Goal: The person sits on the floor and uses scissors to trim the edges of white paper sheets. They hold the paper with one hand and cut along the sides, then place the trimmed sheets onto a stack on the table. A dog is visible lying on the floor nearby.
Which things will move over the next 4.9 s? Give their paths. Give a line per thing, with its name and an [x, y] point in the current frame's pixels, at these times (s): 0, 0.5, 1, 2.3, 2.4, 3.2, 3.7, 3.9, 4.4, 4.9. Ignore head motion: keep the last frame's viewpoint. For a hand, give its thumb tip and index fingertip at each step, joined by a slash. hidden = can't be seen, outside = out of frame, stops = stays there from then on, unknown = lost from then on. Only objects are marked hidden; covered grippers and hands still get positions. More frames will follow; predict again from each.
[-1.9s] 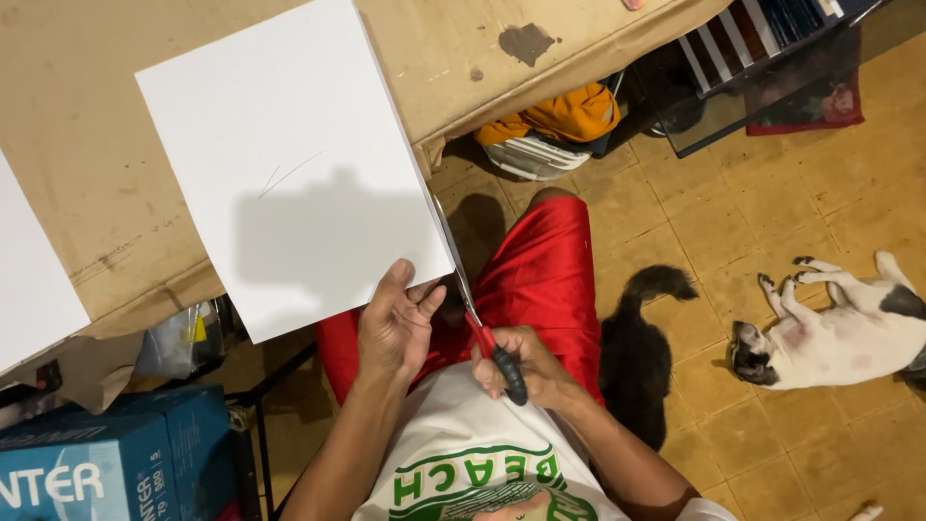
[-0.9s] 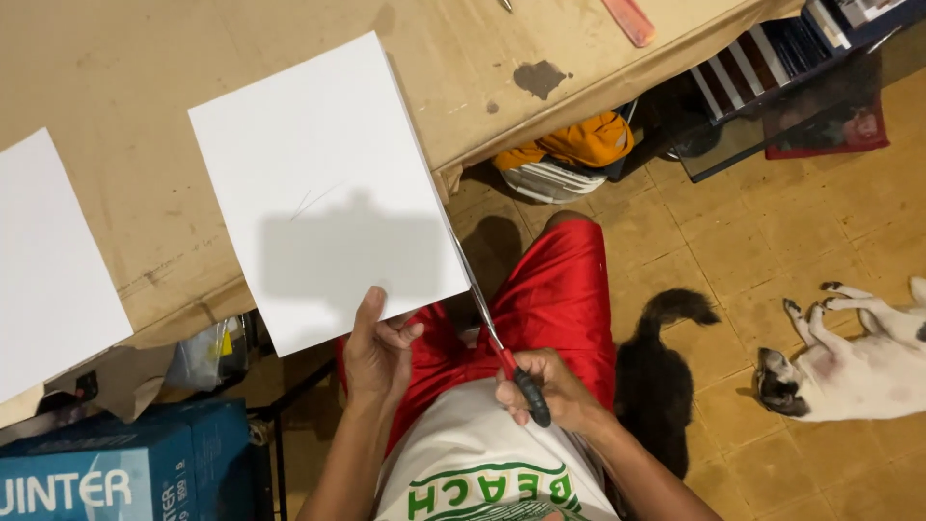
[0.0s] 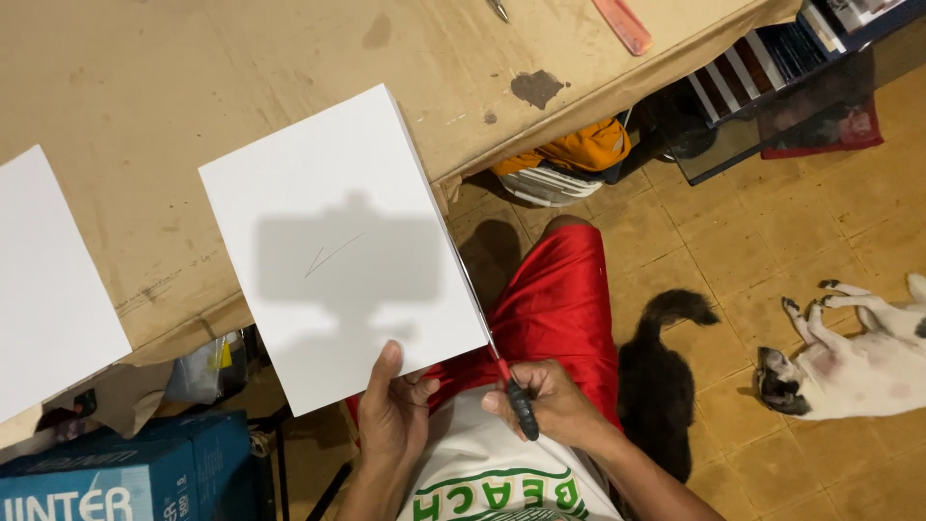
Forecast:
stack of white paper with a check mark: [342, 252] [339, 251] [350, 290] [358, 311] [359, 319] [359, 321] [351, 342] [351, 344] [350, 349] [313, 321]
scissors with red and black handles: [498, 359] [506, 361] [498, 361] [490, 347] [485, 346] [482, 355] [463, 334] [461, 337] [458, 337] [485, 306]
left hand: [396, 345]/[413, 350] [394, 344]/[406, 345] [402, 382]/[420, 367] [407, 405]/[414, 378] [406, 413]/[421, 391] [399, 420]/[408, 393] [377, 442]/[419, 438] [379, 441]/[409, 440] [374, 442]/[404, 453] unknown
right hand: [483, 399]/[515, 412] [507, 412]/[523, 427] [485, 399]/[490, 399] [473, 395]/[478, 386] [465, 385]/[472, 384] [467, 383]/[470, 398] [437, 372]/[441, 369] [439, 369]/[441, 372] [441, 351]/[448, 380] [458, 352]/[471, 360]

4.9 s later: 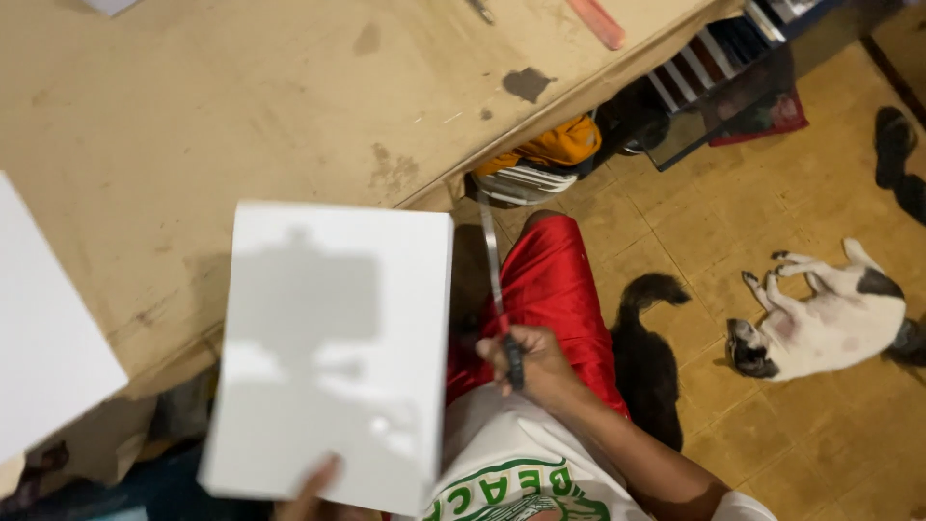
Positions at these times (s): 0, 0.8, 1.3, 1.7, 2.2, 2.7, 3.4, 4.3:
stack of white paper with a check mark: [334, 335] [257, 278] [277, 260] [278, 260] [278, 261] [280, 260] [285, 265] [293, 270]
scissors with red and black handles: [499, 304] [521, 317] [480, 347] [475, 348] [472, 350] [471, 345] [479, 352] [486, 350]
right hand: [478, 352]/[491, 358] [497, 356]/[508, 363] [490, 400]/[491, 404] [478, 394]/[487, 405] [468, 395]/[479, 405] [469, 394]/[482, 406] [469, 398]/[486, 405] [489, 400]/[501, 406]

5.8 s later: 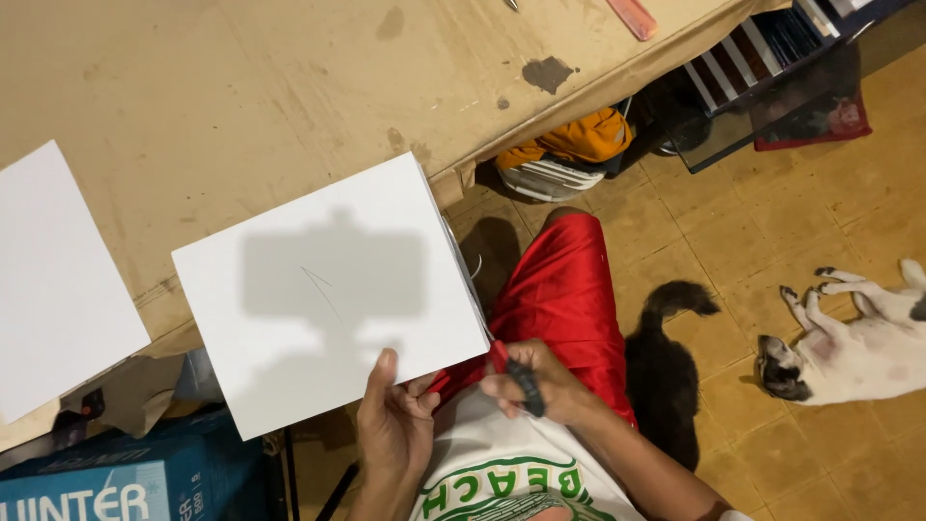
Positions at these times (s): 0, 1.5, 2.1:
stack of white paper with a check mark: [330, 297] [331, 307] [336, 328]
left hand: [390, 355]/[405, 358] [388, 370]/[409, 358] [389, 397]/[406, 384]
right hand: [482, 386]/[499, 395] [473, 381]/[478, 383] [462, 362]/[482, 373]

